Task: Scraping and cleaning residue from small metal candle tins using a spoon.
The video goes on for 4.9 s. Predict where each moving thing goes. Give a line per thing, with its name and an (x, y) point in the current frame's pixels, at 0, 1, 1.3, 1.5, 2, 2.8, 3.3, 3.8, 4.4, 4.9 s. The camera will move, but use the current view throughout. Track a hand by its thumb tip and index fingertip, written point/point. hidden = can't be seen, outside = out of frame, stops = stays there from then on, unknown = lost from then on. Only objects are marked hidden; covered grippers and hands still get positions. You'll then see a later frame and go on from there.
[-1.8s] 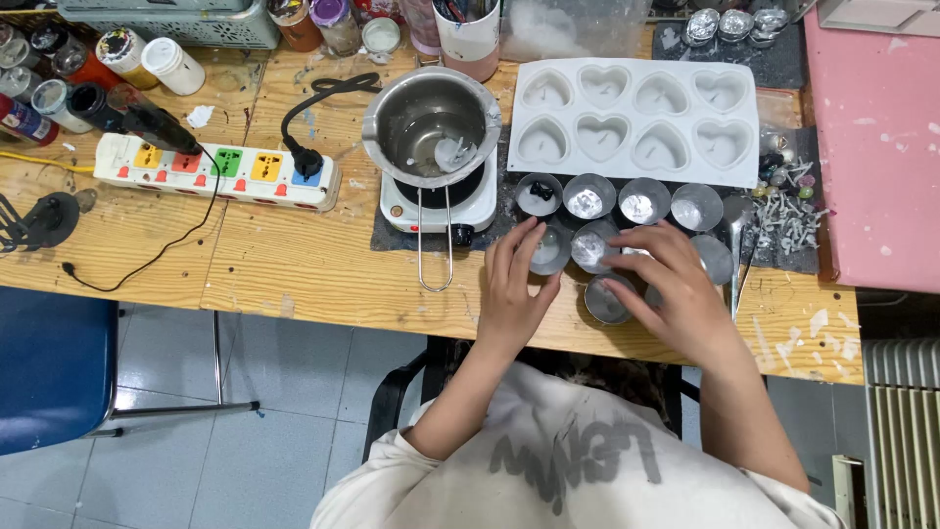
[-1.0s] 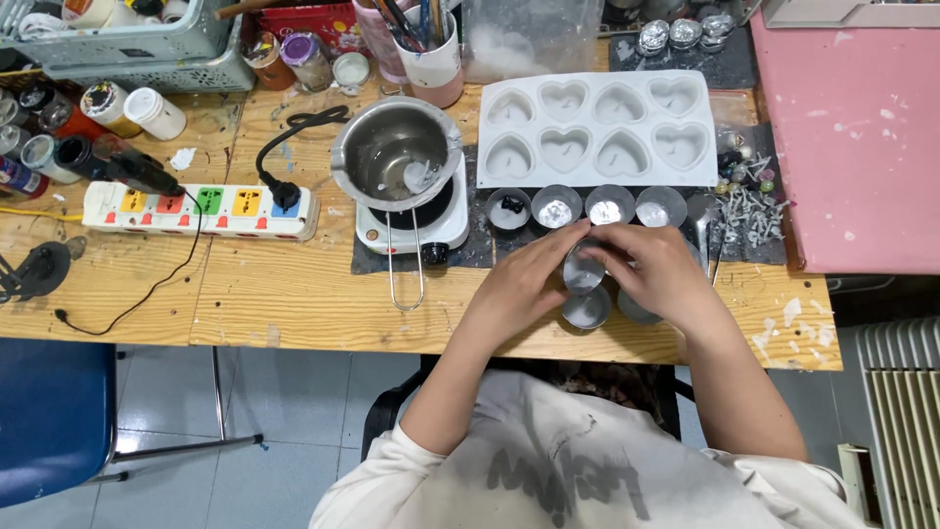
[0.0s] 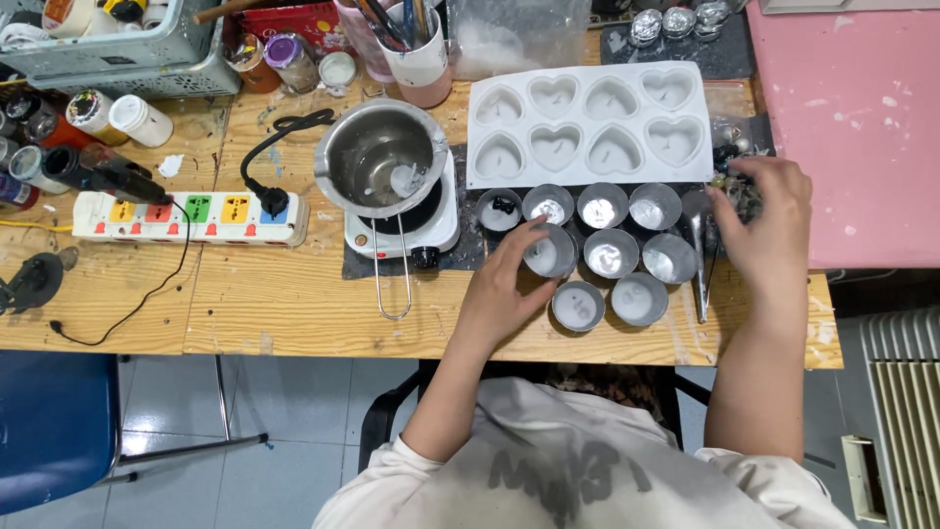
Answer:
small metal candle tin with wax and wick tab: (548, 251) (513, 262) (511, 261) (512, 241) (504, 217) stops
small metal candle tin with wax residue: (499, 210) (499, 214) (521, 196) (547, 202) (588, 206) (571, 218) stops
left hand: (560, 284)/(543, 234) (531, 284)/(495, 236) (530, 282)/(493, 234) (527, 265)/(495, 219) (521, 248)/(498, 195) (577, 246)/(559, 186) (575, 247)/(554, 189) (567, 247)/(555, 191) (576, 248)/(554, 191) (576, 244)/(558, 192)
right hand: (713, 194)/(735, 173) (517, 199)/(525, 195) (536, 181)/(552, 181) (563, 186)/(576, 183) (606, 191)/(616, 190) (580, 217)/(583, 198) (578, 220)/(579, 200) (570, 226)/(571, 212) (564, 227)/(569, 210) (579, 233)/(585, 211)

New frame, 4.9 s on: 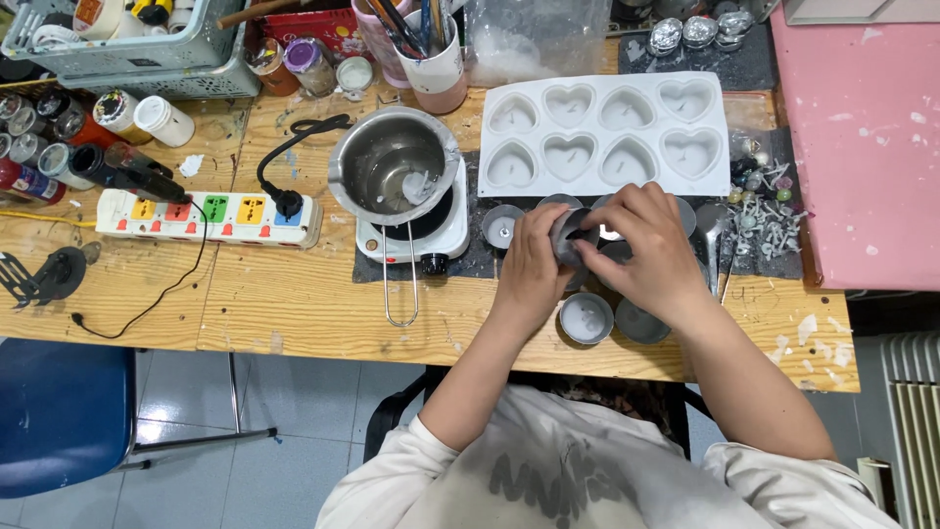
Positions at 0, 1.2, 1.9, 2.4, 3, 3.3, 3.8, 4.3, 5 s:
small metal candle tin with wax and wick tab: (502, 228) (502, 228) (502, 228) (502, 228) (552, 208) (629, 172) (591, 194) stops
small metal candle tin with wax residue: (573, 238) (574, 245) (514, 292) (521, 282) hidden hidden hidden (522, 289) (522, 289)
metal spoon: (711, 248) (711, 248) (711, 248) (711, 248) (711, 248) (711, 248) (711, 248) (751, 217) (689, 215)
left hand: (580, 258)/(562, 206) (585, 275)/(568, 211) (528, 321)/(507, 265) (538, 287)/(516, 252) (572, 270)/(567, 235) (638, 232)/(588, 153) (609, 228)/(586, 163) (572, 184)/(598, 165) (560, 172)/(599, 164)
right hand: (583, 248)/(589, 227) (581, 251)/(585, 235) (657, 181)/(655, 180) (657, 177)/(657, 177) (641, 191)/(639, 175) (654, 183)/(646, 152) (756, 225)/(768, 224) (745, 237)/(752, 232) (696, 216)/(689, 205)

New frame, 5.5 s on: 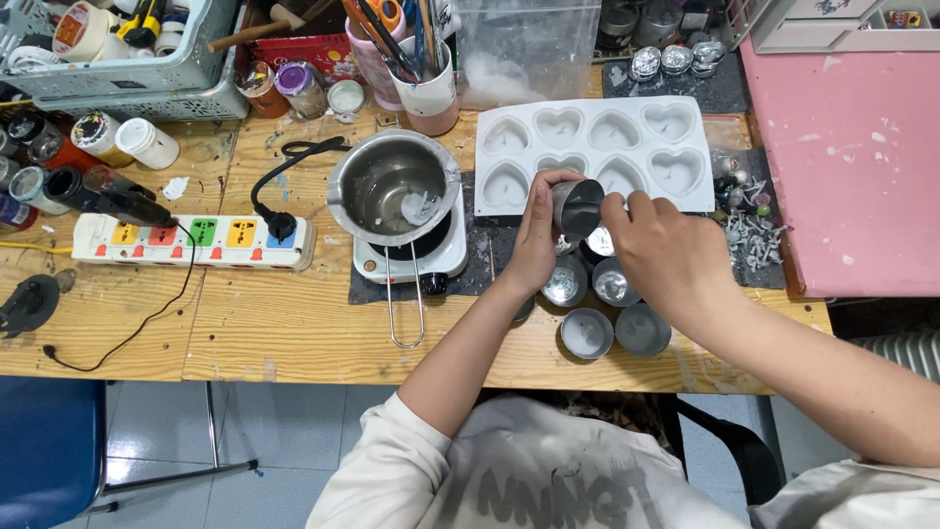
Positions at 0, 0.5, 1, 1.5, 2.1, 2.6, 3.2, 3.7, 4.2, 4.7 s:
small metal candle tin with wax and wick tab: (579, 209) (557, 218) (550, 217) (554, 222) (545, 206) (548, 204) (542, 199) (542, 217) (541, 220) (551, 219)
metal spoon: (593, 207) (566, 204) (560, 215) (565, 220) (506, 161) (447, 146) (537, 195) (545, 208) (546, 213) (556, 227)
left hand: (539, 187)/(578, 181) (520, 193)/(558, 190) (518, 193)/(550, 192) (525, 203)/(554, 194) (507, 184)/(531, 164) (511, 177)/(540, 168) (504, 175)/(548, 177) (509, 188)/(553, 200) (515, 194)/(553, 202) (524, 192)/(561, 200)
right hand: (633, 233)/(627, 213) (605, 233)/(601, 224) (593, 238)/(589, 229) (561, 240)/(580, 239) (493, 174)/(523, 175) (434, 162)/(473, 130) (588, 209)/(583, 197) (585, 221)/(583, 215) (580, 234)/(577, 226) (584, 238)/(578, 233)

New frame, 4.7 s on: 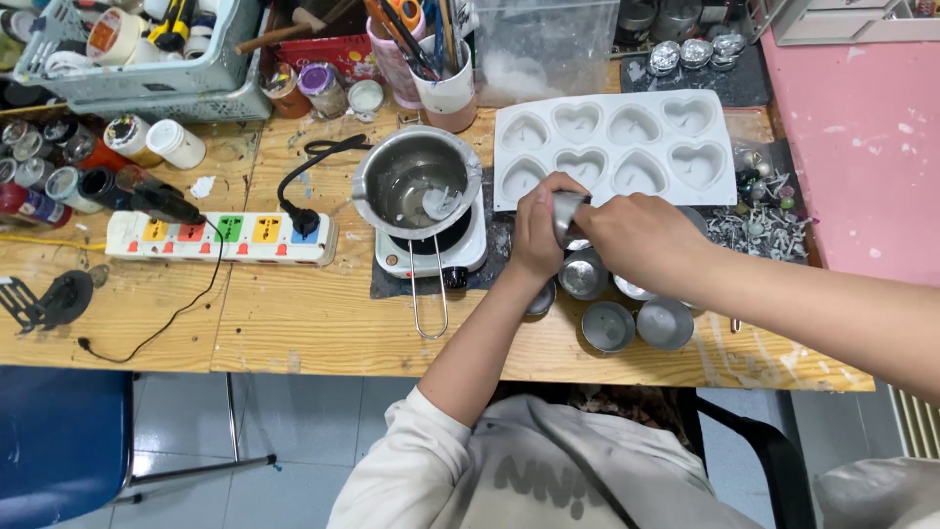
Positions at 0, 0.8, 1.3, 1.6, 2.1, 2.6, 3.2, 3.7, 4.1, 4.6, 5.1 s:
small metal candle tin with wax and wick tab: (570, 216) (563, 205) (553, 205) (561, 202) (565, 217) (567, 219) (565, 209) (566, 201) (570, 204) (551, 203) (543, 209)
metal spoon: (576, 223) (475, 145) (502, 160) (560, 195) (574, 214) (581, 226) (591, 221) (496, 148) (463, 146) (555, 203) (548, 200)
left hand: (543, 190)/(579, 198) (537, 184)/(555, 172) (518, 176)/(558, 184) (529, 177)/(568, 183) (535, 193)/(571, 196) (540, 199)/(580, 199) (531, 185)/(568, 186) (525, 179)/(558, 174) (535, 182)/(558, 173) (510, 187)/(551, 174) (510, 196)/(546, 185)
right hand: (604, 235)/(597, 230) (465, 162)/(505, 151) (521, 163)/(541, 147) (612, 209)/(607, 200) (611, 224)/(606, 215) (600, 235)/(591, 233) (571, 220)/(587, 247) (481, 167)/(511, 151) (436, 165)/(475, 127) (607, 211)/(601, 206) (587, 217)/(588, 213)

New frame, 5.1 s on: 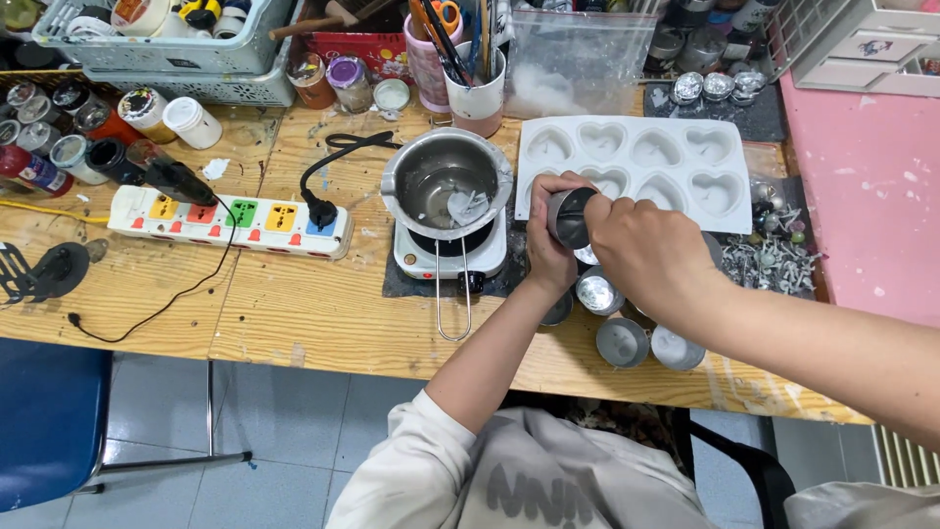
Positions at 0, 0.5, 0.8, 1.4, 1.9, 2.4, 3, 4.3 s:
small metal candle tin with wax and wick tab: (573, 216) (577, 223) (593, 232) (594, 219) (587, 221) (583, 213) (591, 211) (578, 205)
metal spoon: (580, 207) (584, 211) (596, 218) (619, 232) (501, 157) (530, 131) (618, 191) (602, 192)
left hand: (541, 200)/(577, 192) (552, 195)/(583, 202) (584, 196)/(603, 221) (563, 193)/(595, 199) (569, 197)/(574, 183) (550, 183)/(599, 189) (565, 175)/(610, 198) (543, 192)/(579, 182)
right hand: (618, 228)/(620, 223) (615, 241)/(614, 234) (622, 252)/(623, 246) (594, 235)/(615, 250) (485, 176)/(521, 155) (517, 159)/(558, 123) (664, 201)/(663, 192) (641, 214)/(641, 205)

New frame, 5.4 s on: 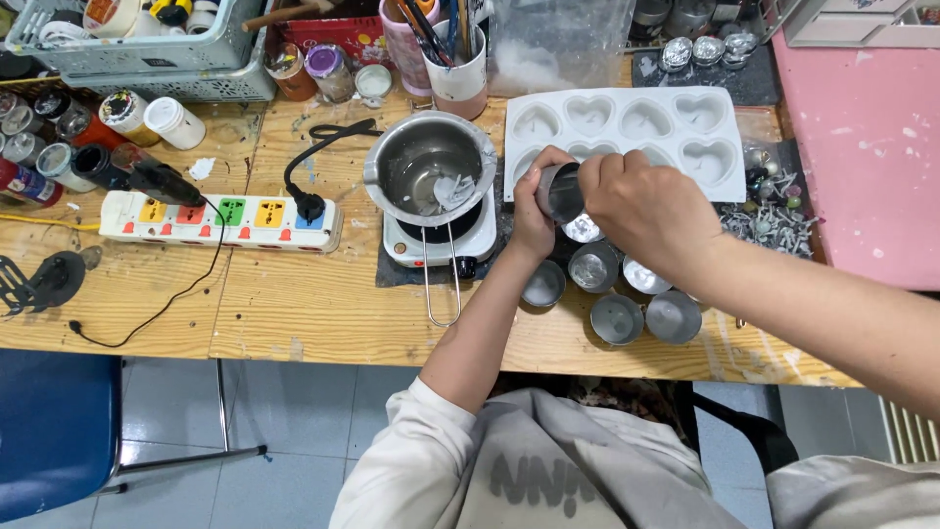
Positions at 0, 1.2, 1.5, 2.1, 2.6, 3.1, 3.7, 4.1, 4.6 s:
small metal candle tin with wax and wick tab: (562, 193) (578, 202) (576, 181) (583, 199) (580, 194) (579, 191) (587, 191) (586, 195) (600, 197)
metal spoon: (573, 178) (581, 186) (583, 168) (591, 176) (607, 169) (613, 185) (602, 195) (661, 209) (832, 205)
left hand: (533, 169)/(570, 174) (559, 166)/(590, 187) (550, 157)/(582, 195) (562, 165)/(600, 165) (554, 161)/(594, 171) (550, 161)/(590, 173) (563, 166)/(598, 179) (557, 163)/(597, 178) (575, 166)/(613, 181)
right hand: (618, 192)/(621, 184) (623, 174)/(627, 171) (629, 176)/(627, 165) (630, 174)/(629, 168) (657, 177)/(662, 176) (613, 202)/(638, 192) (591, 220)/(588, 198) (617, 222)/(621, 199) (788, 211)/(802, 202)

